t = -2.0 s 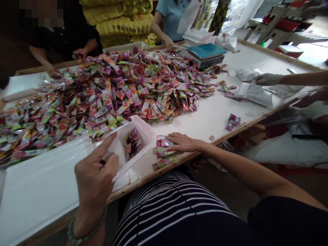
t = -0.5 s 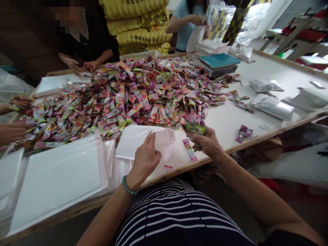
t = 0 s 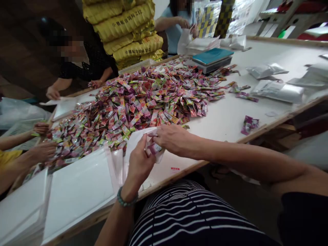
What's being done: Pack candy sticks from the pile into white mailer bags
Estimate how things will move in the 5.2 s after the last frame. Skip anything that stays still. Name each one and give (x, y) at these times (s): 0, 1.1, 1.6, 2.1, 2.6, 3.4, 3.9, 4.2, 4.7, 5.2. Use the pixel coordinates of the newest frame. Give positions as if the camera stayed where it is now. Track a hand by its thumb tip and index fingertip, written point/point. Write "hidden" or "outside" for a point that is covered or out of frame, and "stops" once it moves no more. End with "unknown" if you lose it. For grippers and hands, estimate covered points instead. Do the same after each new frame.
white bubble mailer bag: hidden (137, 135) (151, 137) (145, 148) (143, 132) (153, 144) (157, 150) (164, 149) (165, 147) (166, 164)
bunch of candy sticks: (153, 143) (134, 142) (152, 144) (147, 135) (143, 128) (155, 147) (160, 148) (163, 149) (169, 150) hidden
purple candy stick: hidden (194, 149) (155, 122) hidden hidden hidden hidden hidden hidden hidden
right hand: (160, 140)/(158, 145) (187, 143)/(191, 137) (166, 113)/(159, 110) (137, 147)/(139, 153) (149, 149)/(150, 140) (164, 157)/(163, 148) (160, 149)/(164, 154) (157, 150)/(162, 154) (176, 138)/(173, 122) (169, 136)/(171, 142)

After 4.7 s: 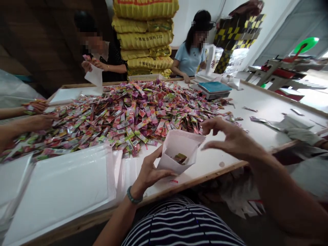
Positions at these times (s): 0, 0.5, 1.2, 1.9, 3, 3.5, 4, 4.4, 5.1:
white bubble mailer bag: (178, 154) (175, 173) (177, 173) (171, 170) (173, 170) (200, 141) (254, 125) stops
bunch of candy sticks: hidden hidden hidden hidden hidden hidden hidden (171, 148) (181, 160)
left hand: (177, 173)/(170, 157) (157, 146)/(156, 145) (161, 147)/(161, 144) (160, 154)/(156, 149) (155, 161)/(151, 170) (166, 147)/(160, 144) (163, 154)/(158, 155) (167, 150)/(164, 139) (170, 162)/(168, 158)
right hand: (194, 147)/(191, 132) (177, 146)/(177, 153) (175, 131)/(173, 134) (172, 151)/(170, 148) (174, 163)/(168, 152) (203, 130)/(206, 136) unknown

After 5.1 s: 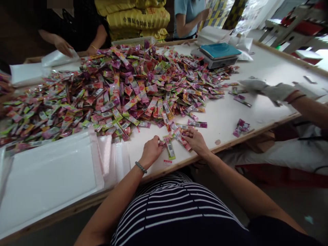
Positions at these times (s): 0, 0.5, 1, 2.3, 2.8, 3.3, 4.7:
bunch of candy sticks: (174, 141) (155, 149) (153, 152) (159, 153) (165, 160) (165, 160) (172, 150)
left hand: (162, 145)/(161, 142) (144, 151)/(139, 146) (146, 161)/(151, 157) (155, 160)/(152, 145) (167, 134)/(158, 132) (169, 132)/(166, 132) (173, 164)/(168, 135)
right hand: (181, 137)/(182, 133) (172, 142)/(174, 132) (165, 147)/(163, 146) (158, 147)/(155, 145) (185, 133)/(183, 129) (202, 126)/(197, 126) (186, 151)/(183, 142)

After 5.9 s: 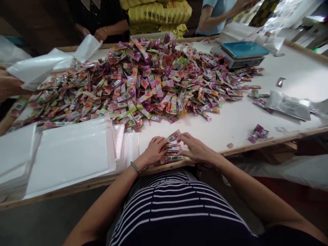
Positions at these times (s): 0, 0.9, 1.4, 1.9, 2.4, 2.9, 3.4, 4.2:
bunch of candy sticks: (172, 148) (156, 150) (171, 135) (159, 140) (159, 134) (159, 125) (160, 104) (138, 106)
white bubble mailer bag: (71, 156) (66, 159) (118, 141) (125, 137) (127, 135) (128, 139) (141, 117) (115, 123)
left hand: (166, 149)/(170, 141) (97, 157)/(96, 148) (147, 148)/(150, 139) (150, 147)/(148, 129) (154, 151)/(156, 130) (158, 148)/(158, 127) (155, 120)/(153, 90) (129, 123)/(135, 99)
right hand: (175, 150)/(173, 141) (159, 156)/(155, 142) (175, 140)/(171, 131) (164, 143)/(158, 137) (159, 143)/(154, 138) (158, 146)/(155, 144) (140, 92)/(143, 90) (141, 113)/(142, 121)

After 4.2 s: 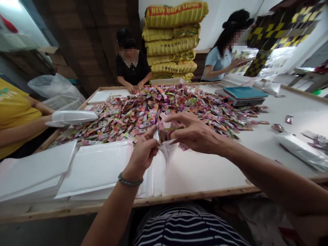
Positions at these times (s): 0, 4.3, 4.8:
right hand: (173, 137)/(171, 143) (193, 146)/(186, 146) (197, 142)/(198, 144)

